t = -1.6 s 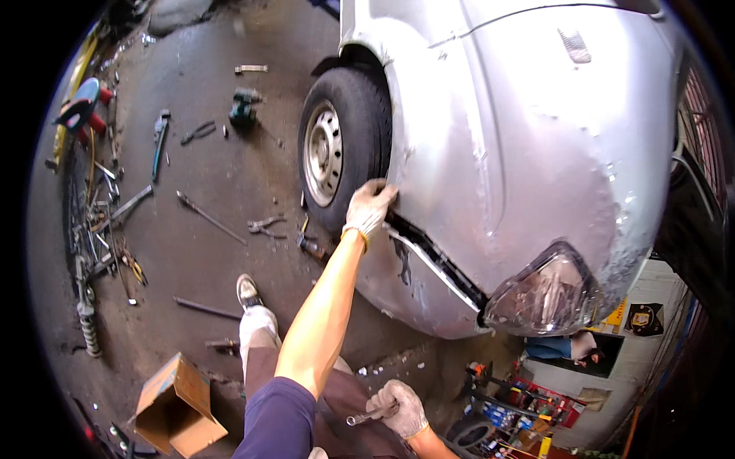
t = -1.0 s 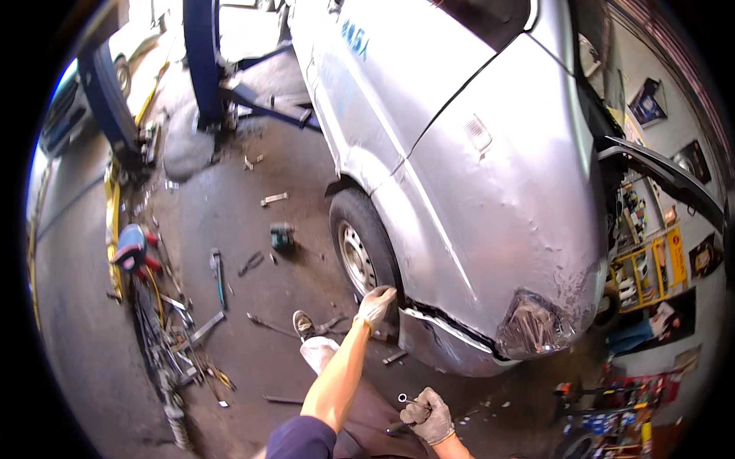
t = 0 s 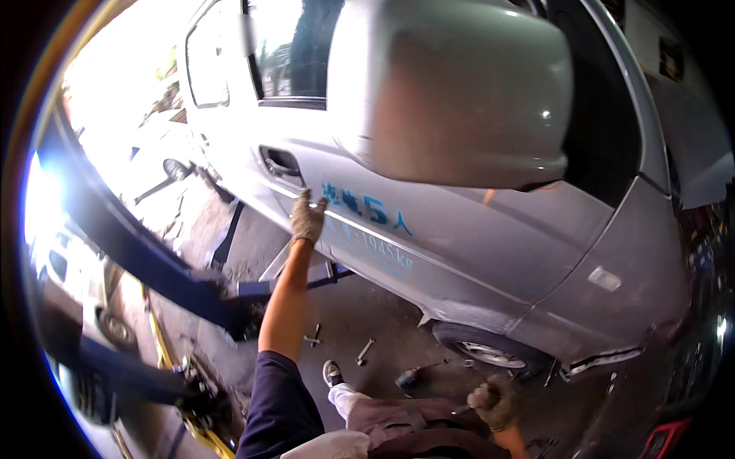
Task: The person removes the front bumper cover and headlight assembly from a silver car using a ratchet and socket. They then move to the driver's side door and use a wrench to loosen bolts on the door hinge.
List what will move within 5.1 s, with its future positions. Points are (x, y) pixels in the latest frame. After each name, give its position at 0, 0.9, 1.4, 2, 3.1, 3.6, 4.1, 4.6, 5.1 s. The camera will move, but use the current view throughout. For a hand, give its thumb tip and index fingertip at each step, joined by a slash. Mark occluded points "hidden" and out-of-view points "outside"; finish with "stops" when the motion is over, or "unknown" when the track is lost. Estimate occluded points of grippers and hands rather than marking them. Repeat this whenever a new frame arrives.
ratchet wrench with socket extension: (469, 407) (301, 417) (293, 442) (284, 451) hidden hidden (319, 273) (488, 268) (513, 291)
silver car front door: (425, 212) (409, 172) (243, 260) (245, 274) (218, 382) outside outside stops
left hand: (329, 198)/(315, 187) (267, 171)/(292, 167) (193, 292)/(202, 280) (204, 283)/(218, 274) (117, 387)/(113, 373) (123, 381)/(107, 387) (283, 257)/(316, 263) (460, 258)/(471, 268) (499, 269)/(504, 286)
right hand: (498, 378)/(499, 396) (305, 435)/(289, 434) (292, 455)/(278, 451) outside/(268, 455) outside (212, 415)/(208, 410) (306, 290)/(314, 287) (461, 262)/(476, 267) (498, 286)/(506, 291)

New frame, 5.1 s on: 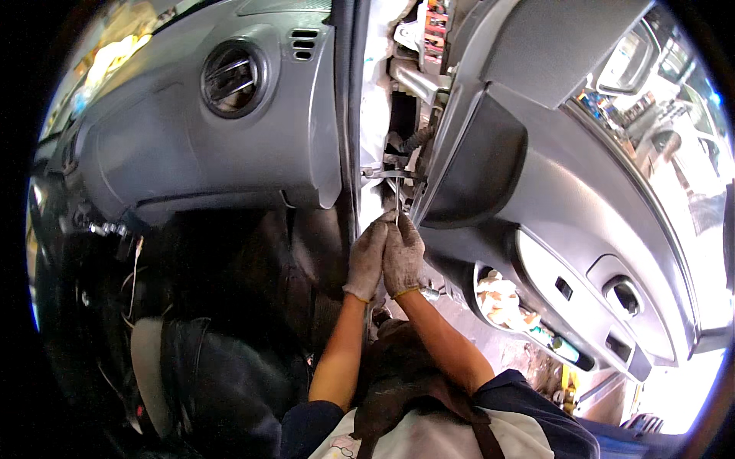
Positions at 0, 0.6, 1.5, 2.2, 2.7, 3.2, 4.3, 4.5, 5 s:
ratchet wrench with socket extension: (397, 204) (393, 199) (398, 218) (386, 200) (392, 216) (395, 198) (404, 112) (408, 89) (417, 63)
left hand: (381, 224)/(391, 216) (375, 229)/(376, 219) (358, 241)/(357, 229) (377, 234)/(387, 256) (360, 229)/(363, 247) (346, 225)/(361, 230) (336, 214)/(348, 195) (339, 187)/(349, 169) (389, 120)/(362, 106)
right hand: (391, 224)/(389, 214) (386, 212)/(385, 210) (406, 211)/(390, 207) (373, 215)/(380, 216) (398, 209)/(390, 209) (388, 210)/(388, 214) (409, 134)/(377, 138) (410, 105)/(380, 106) (409, 88)/(388, 75)

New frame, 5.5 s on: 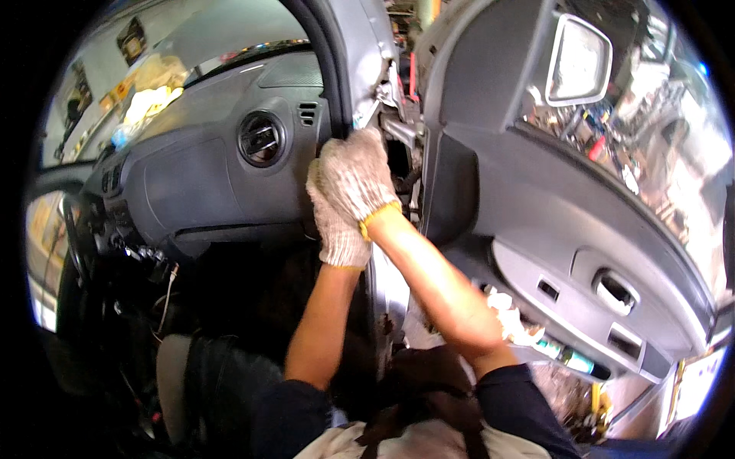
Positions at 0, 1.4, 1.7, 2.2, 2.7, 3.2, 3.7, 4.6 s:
ratchet wrench with socket extension: (367, 120) (381, 131) (423, 130) (412, 120) (415, 124) (380, 147) (383, 169) (313, 182)
left hand: (328, 165)/(338, 152) (370, 99)/(389, 105) (386, 96)/(408, 93) (378, 94)/(401, 90) (386, 95)/(402, 90) (370, 117)/(394, 121) (375, 114)/(387, 132) (366, 114)/(381, 127)
right hand: (333, 157)/(339, 157) (391, 173)/(380, 149) (378, 148)/(387, 127) (372, 146)/(364, 119) (374, 144)/(384, 117) (374, 164)/(383, 117) (432, 162)/(453, 110) (348, 169)/(359, 140)

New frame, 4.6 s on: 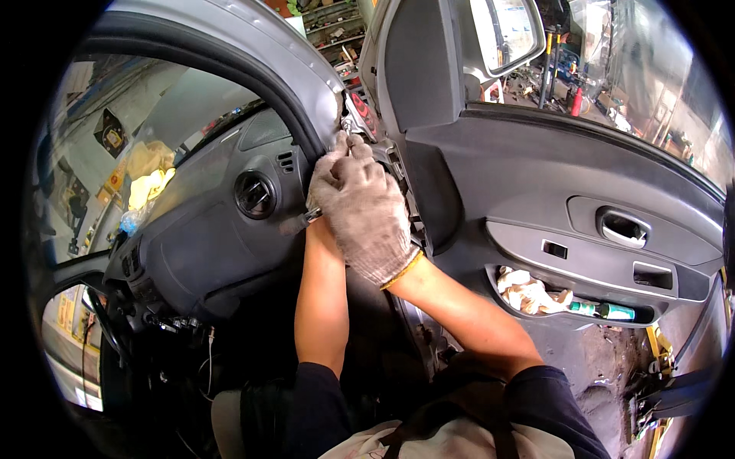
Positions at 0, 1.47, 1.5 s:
ratchet wrench with socket extension: (312, 215) (348, 149) (313, 187)
left hand: (343, 141)/(359, 149) (337, 137)/(351, 134) (338, 135)/(351, 132)
right hand: (338, 194)/(339, 166) (330, 181)/(332, 172) (330, 185)/(330, 177)

